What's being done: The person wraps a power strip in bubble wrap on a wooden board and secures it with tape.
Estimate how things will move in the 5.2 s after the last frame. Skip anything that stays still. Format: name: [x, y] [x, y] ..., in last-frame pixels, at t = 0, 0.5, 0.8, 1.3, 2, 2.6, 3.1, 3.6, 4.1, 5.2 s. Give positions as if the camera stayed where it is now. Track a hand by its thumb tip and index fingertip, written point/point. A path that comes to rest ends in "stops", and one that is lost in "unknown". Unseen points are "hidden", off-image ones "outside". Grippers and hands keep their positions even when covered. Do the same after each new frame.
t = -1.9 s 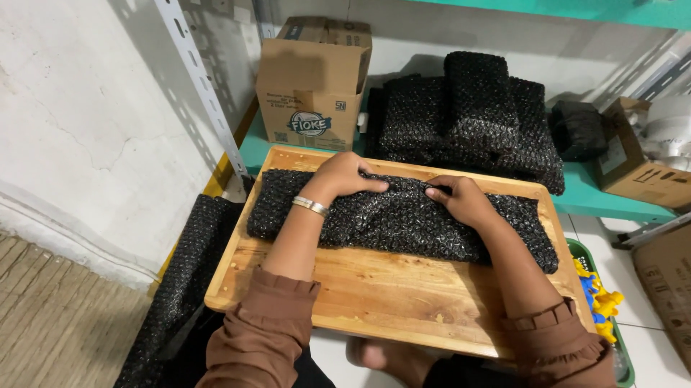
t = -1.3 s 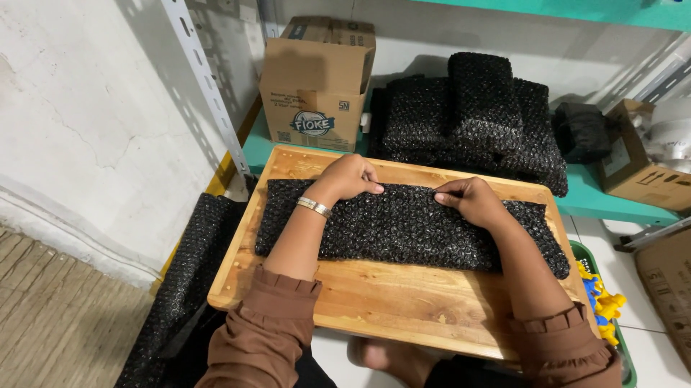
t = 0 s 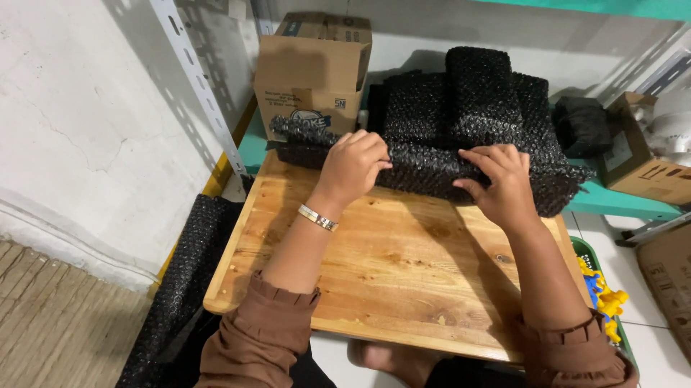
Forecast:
power strip bundle in black bubble wrap: [423, 172] [426, 175] [427, 195] [421, 212] [420, 215] [441, 225] [441, 225] [441, 225] [441, 225] [429, 209]
piece of clear tape: hidden hidden hidden hidden hidden hidden [687, 61] outside [559, 100] [422, 202]
left hand: [392, 162]/[381, 162] [401, 184]/[412, 149] [392, 212]/[402, 187] [385, 240]/[394, 217] [416, 199]/[399, 172] [529, 145]/[531, 144] [681, 75]/[670, 71] outside [538, 113]/[532, 112] [405, 241]/[420, 218]
right hand: [455, 185]/[461, 153] [458, 198]/[459, 165] [461, 225]/[458, 192] [452, 252]/[449, 226] [420, 204]/[423, 180] [582, 134]/[577, 118] outside/[667, 67] outside [567, 117]/[562, 120] [431, 264]/[434, 209]

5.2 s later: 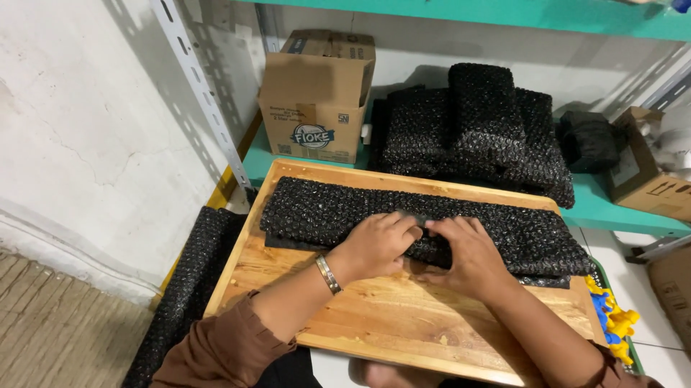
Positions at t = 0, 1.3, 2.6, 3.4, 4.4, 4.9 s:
left hand: [398, 257]/[413, 234] [412, 236]/[419, 214] [411, 243]/[419, 220] [404, 245]/[415, 217] [424, 260]/[421, 227] [397, 212]/[381, 190]
right hand: [425, 282]/[427, 226] [423, 247]/[438, 245] [424, 232]/[430, 220] [421, 241]/[421, 213] [445, 241]/[450, 226] [443, 228]/[443, 200]

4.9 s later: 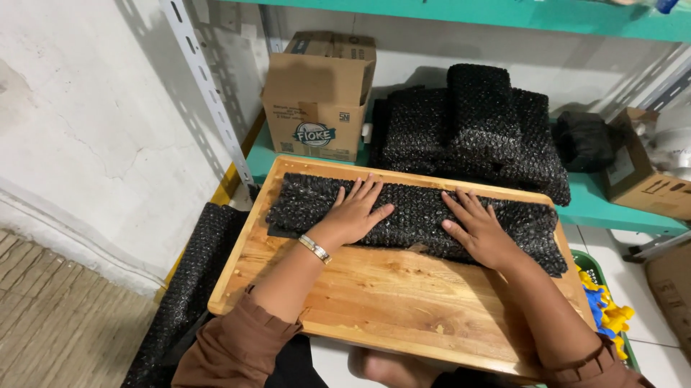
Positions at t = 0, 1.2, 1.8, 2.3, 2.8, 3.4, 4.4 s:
power strip bundle in black bubble wrap: [416, 219] [414, 225] [413, 222] [434, 274] [435, 279] [428, 263] [432, 279]
left hand: [396, 204]/[381, 184] [408, 234]/[406, 204] [432, 204]/[420, 179] [444, 269]/[397, 247] [438, 208]/[407, 201] [424, 190]/[408, 191] [410, 196]/[409, 178]
right hand: [441, 221]/[441, 194] [475, 256]/[455, 204] [476, 251]/[467, 205] [494, 202]/[504, 201] [459, 200]/[475, 201] [441, 192]/[440, 181] [455, 203]/[449, 182]

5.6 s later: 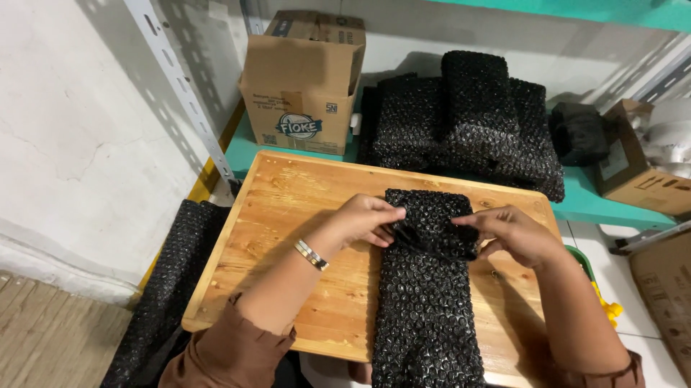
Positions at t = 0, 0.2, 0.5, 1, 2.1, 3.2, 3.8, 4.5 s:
power strip bundle in black bubble wrap: [426, 296] [429, 294] [430, 297] [429, 300] [429, 296] [426, 273] stops
left hand: [401, 217]/[401, 224] [399, 233]/[399, 217] [398, 248]/[398, 229] [397, 254]/[397, 191] [424, 247]/[417, 200] [422, 215]/[417, 182] [439, 185]/[419, 162] [405, 186]/[393, 163]
right hand: [472, 221]/[454, 220] [465, 237]/[458, 219] [466, 248]/[460, 230] [464, 251]/[446, 204] [447, 292]/[443, 234] [423, 199]/[424, 174] [432, 206]/[434, 178] [436, 201]/[443, 177]

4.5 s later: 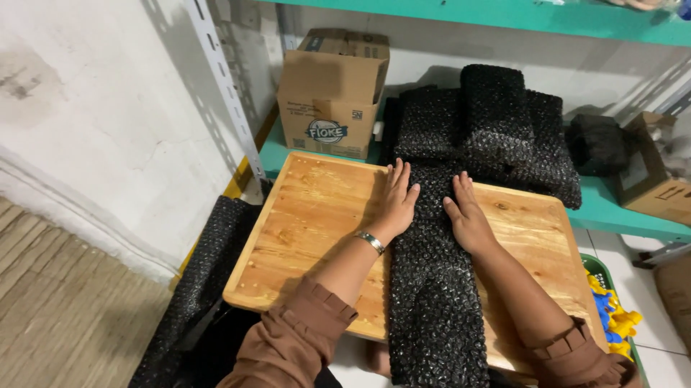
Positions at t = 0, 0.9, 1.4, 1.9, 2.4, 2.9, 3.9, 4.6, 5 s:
power strip bundle in black bubble wrap: [434, 272] [432, 244] [432, 244] [432, 244] [432, 244] [436, 252] [440, 272] [437, 275] [436, 269]
piece of clear tape: hidden [267, 26] [274, 36] [387, 57] [506, 79] [521, 132] [536, 127] [473, 171] [498, 166]
left hand: [417, 185]/[407, 164] [265, 34]/[273, 39] [272, 45]/[279, 46] [338, 89]/[339, 90] [415, 122]/[395, 127] [424, 179]/[405, 166] [426, 184]/[431, 173] [425, 205]/[422, 199] [424, 209]/[441, 209]
right hand: [446, 200]/[454, 178] [272, 30]/[280, 35] [283, 39]/[282, 42] [336, 90]/[337, 89] [500, 90]/[503, 88] [454, 182]/[519, 142] [470, 193]/[518, 128] [489, 218]/[487, 167] [493, 205]/[488, 170]

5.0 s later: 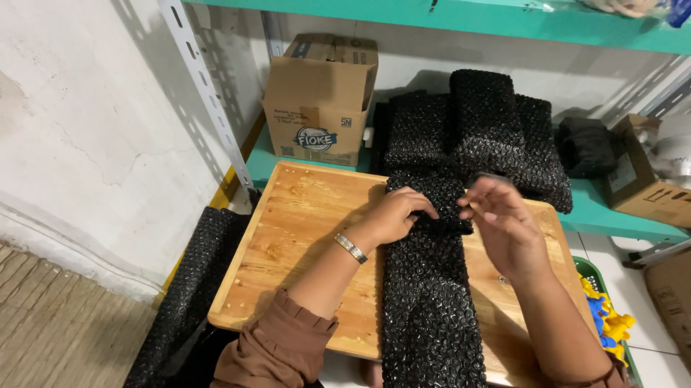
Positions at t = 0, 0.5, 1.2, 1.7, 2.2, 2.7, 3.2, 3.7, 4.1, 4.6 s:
piece of clear tape: [491, 178] [441, 222] [432, 230] [433, 226] [431, 217] [428, 218] [430, 220] [428, 221] [426, 226] [426, 226]
left hand: [416, 220]/[433, 220] [413, 220]/[430, 225] [413, 219]/[429, 223] [432, 222]/[429, 220] [436, 228]/[429, 203] [433, 229]/[426, 204] [436, 224]/[428, 200] [426, 210]/[424, 195] [409, 202]/[425, 200] [431, 208]/[423, 187]
right hand: [487, 218]/[480, 182] [460, 229]/[443, 219] [457, 234]/[435, 230] [455, 235]/[435, 231] [461, 239]/[436, 234] [443, 227]/[454, 214] [432, 238]/[447, 214] [432, 243]/[435, 213] [431, 241]/[432, 208] [438, 238]/[449, 200]

